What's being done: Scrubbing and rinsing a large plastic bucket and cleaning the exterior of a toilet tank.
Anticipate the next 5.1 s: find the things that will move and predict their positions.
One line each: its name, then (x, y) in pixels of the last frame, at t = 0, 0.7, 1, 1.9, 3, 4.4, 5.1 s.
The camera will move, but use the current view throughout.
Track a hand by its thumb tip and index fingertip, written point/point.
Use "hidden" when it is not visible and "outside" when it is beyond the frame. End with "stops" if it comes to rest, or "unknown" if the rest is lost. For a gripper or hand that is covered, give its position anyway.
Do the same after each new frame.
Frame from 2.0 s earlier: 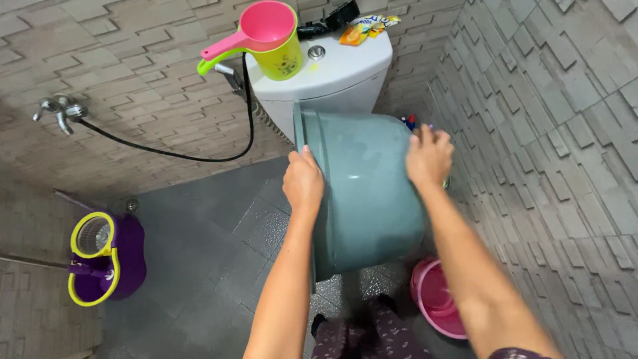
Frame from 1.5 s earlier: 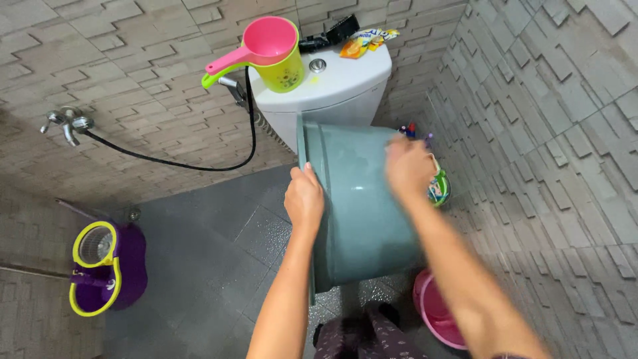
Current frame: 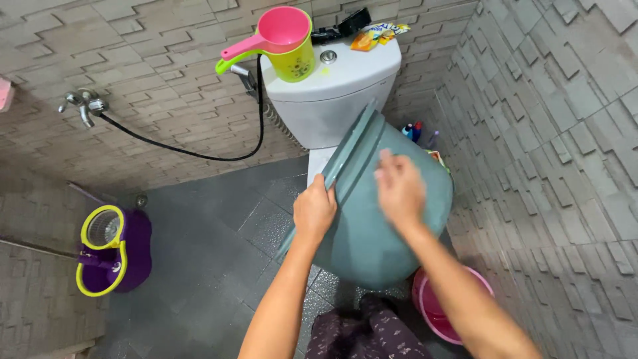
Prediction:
left hand: (334, 185)/(323, 187) (320, 191)/(313, 187) (319, 187)/(312, 185) (314, 174)/(318, 180) (322, 174)/(316, 171) (310, 193)/(304, 188) (327, 170)/(310, 183)
right hand: (379, 175)/(383, 150) (371, 132)/(377, 121) (352, 182)/(353, 165) (334, 190)/(332, 172) (359, 180)/(363, 159) (348, 189)/(347, 167) (406, 157)/(406, 142)

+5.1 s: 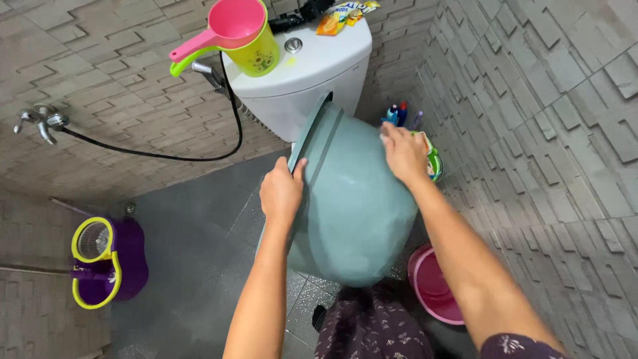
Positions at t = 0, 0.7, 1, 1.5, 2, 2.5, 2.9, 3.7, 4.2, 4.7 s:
small dark scrubbing pad: hidden (347, 199) hidden hidden hidden (406, 220) (420, 192) (410, 130) (366, 133) (314, 178)
left hand: (304, 160)/(288, 175) (295, 168)/(289, 171) (296, 170)/(289, 170) (292, 170)/(287, 168) (290, 174)/(286, 171) (290, 175)/(284, 176) (286, 170)/(282, 172) (285, 167)/(281, 175) (282, 170)/(276, 174) (283, 169)/(276, 169)
right hand: (386, 139)/(385, 123) (335, 217)/(330, 200) (376, 154)/(378, 142) (369, 166)/(375, 153) (388, 190)/(397, 171) (395, 218)/(405, 199) (401, 201)/(409, 180) (404, 136)/(407, 117) (350, 154)/(351, 130) (314, 180)/(319, 157)

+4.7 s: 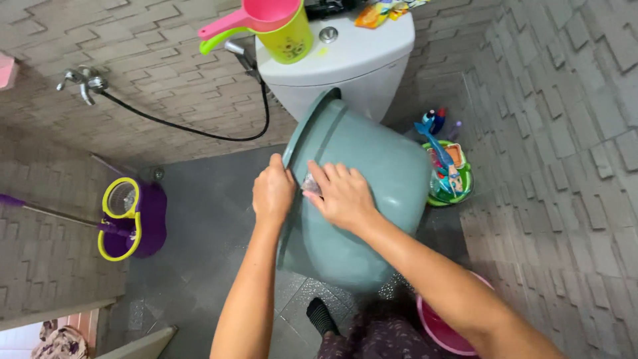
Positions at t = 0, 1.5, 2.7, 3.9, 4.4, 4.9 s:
large teal plastic bucket: (351, 194) (344, 210) (349, 207) (342, 208) stops
left hand: (285, 169)/(279, 168) (283, 201)/(274, 197) (289, 187)/(284, 180) (302, 151)/(296, 166) (307, 158)/(293, 169) (307, 165)/(298, 164)
right hand: (311, 185)/(321, 163) (313, 124)/(319, 103) (364, 107)/(374, 90) (321, 197)/(318, 173) (340, 176)/(338, 155) (377, 147)/(382, 131)

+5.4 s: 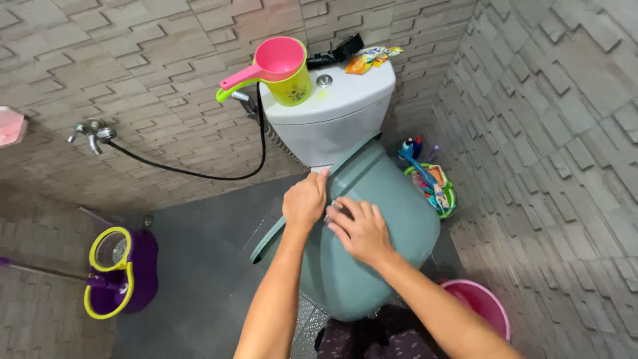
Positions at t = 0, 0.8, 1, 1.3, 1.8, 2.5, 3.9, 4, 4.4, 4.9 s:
large teal plastic bucket: (359, 231) (358, 227) (359, 228) (355, 227) (370, 207) (359, 221) (366, 232) (365, 223) (356, 224) (357, 228)
small dark scrubbing pad: (339, 211) hidden hidden hidden (422, 151) hidden (426, 165) (419, 162) stops
left hand: (325, 171)/(317, 182) (327, 173)/(318, 190) (328, 172)/(319, 187) (322, 173)/(312, 189) (321, 185)/(314, 186) (319, 177)/(311, 192) (311, 194)/(302, 195) (310, 194)/(300, 196) (314, 190)/(307, 190) (312, 193)/(303, 195)
right hand: (337, 218)/(337, 204) (380, 160)/(384, 153) (342, 209)/(343, 192) (364, 176)/(367, 167) (414, 151)/(420, 140) (355, 189)/(356, 177) (415, 164)/(423, 151) (413, 165)/(422, 151) (380, 166)/(383, 156) (391, 159)/(394, 149)

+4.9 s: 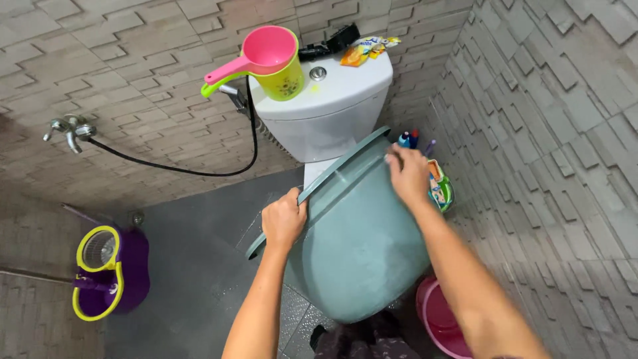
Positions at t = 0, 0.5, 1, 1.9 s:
large teal plastic bucket: (353, 231) (363, 225) (361, 215) (358, 216)
small dark scrubbing pad: (415, 159) (415, 158) (338, 221) (327, 214)
left hand: (305, 198)/(296, 200) (319, 187)/(310, 188) (314, 169)/(309, 182) (304, 177)/(302, 192)
right hand: (384, 159)/(387, 150) (407, 156)/(411, 147) (333, 238)/(326, 219) (322, 232)/(318, 216)

